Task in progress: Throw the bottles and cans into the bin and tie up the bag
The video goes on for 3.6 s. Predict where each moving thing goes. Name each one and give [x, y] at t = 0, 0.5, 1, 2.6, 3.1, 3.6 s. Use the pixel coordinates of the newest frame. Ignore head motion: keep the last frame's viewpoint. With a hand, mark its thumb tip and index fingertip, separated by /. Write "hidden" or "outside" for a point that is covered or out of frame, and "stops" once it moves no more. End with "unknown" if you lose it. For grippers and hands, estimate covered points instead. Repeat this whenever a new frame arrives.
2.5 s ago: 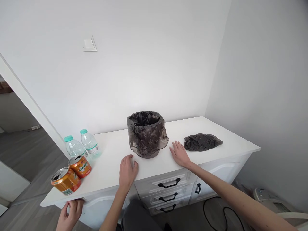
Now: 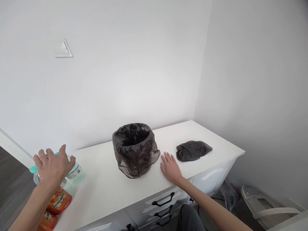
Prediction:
clear bottle with teal cap: hidden hidden [124, 132] [124, 145] [124, 145] hidden
clear bottle with teal cap: [39, 177] [39, 177] [39, 177] hidden [130, 133] hidden

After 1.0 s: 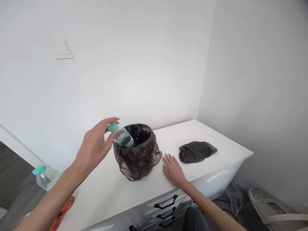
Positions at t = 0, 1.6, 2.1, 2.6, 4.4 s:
clear bottle with teal cap: [122, 135] [123, 147] [123, 147] hidden hidden
clear bottle with teal cap: [48, 178] hidden [128, 135] hidden hidden
orange soda can: [55, 224] [55, 224] [55, 224] [55, 224] [128, 134]

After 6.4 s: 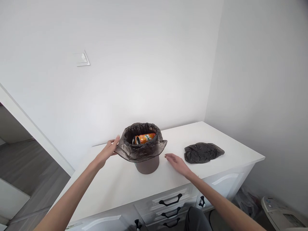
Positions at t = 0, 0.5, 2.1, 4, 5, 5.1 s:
black trash bag: [142, 144] [139, 132] [143, 139] [139, 138] [141, 147] [141, 147]
left hand: [122, 136]/[121, 140] [115, 129]/[110, 122] [126, 142]/[129, 137] [137, 147]/[135, 138] [137, 139]/[145, 141] [135, 140]/[140, 144]
right hand: [168, 158]/[165, 156] [161, 119]/[163, 112] [162, 139]/[159, 136] [122, 123]/[125, 134] [135, 137]/[142, 144] [140, 141]/[139, 142]

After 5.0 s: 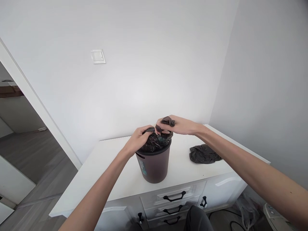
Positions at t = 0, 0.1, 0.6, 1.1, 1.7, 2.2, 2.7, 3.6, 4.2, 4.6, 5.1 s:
black trash bag: [156, 139] [155, 139] [152, 138] [148, 140] [152, 143] [148, 136] [186, 115] [187, 135] [187, 138] stops
left hand: [153, 131]/[159, 133] [151, 132]/[154, 136] [151, 129]/[154, 139] [142, 125]/[145, 129] [143, 121]/[143, 128] [116, 135]/[121, 134] [118, 170]/[119, 171] [122, 172]/[122, 172] [123, 173]/[122, 173] [122, 172]/[122, 172] [124, 175]/[124, 175]
right hand: [155, 127]/[159, 135] [158, 132]/[156, 133] [155, 127]/[154, 131] [154, 133]/[149, 132] [166, 146]/[164, 140] [153, 122]/[156, 126] [195, 96]/[197, 100] [179, 144]/[179, 143] [175, 161]/[175, 164] [176, 162]/[181, 167] [177, 165]/[182, 168]

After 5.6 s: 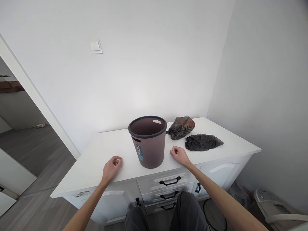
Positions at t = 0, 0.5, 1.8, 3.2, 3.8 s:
black trash bag: [203, 142] [203, 142] [165, 178] [160, 164] [156, 175]
left hand: [121, 160]/[122, 161] [122, 159]/[122, 160] [162, 186]/[160, 178] [127, 173]/[122, 180] [147, 185]/[144, 181]
right hand: [172, 152]/[176, 154] [181, 148]/[180, 146] [181, 158]/[174, 152] [196, 162]/[190, 155] [171, 175]/[171, 173]

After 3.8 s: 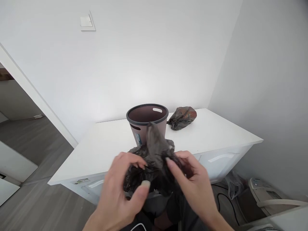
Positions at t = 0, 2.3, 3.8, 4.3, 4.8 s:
black trash bag: [154, 164] hidden [145, 113] [141, 115] [143, 119]

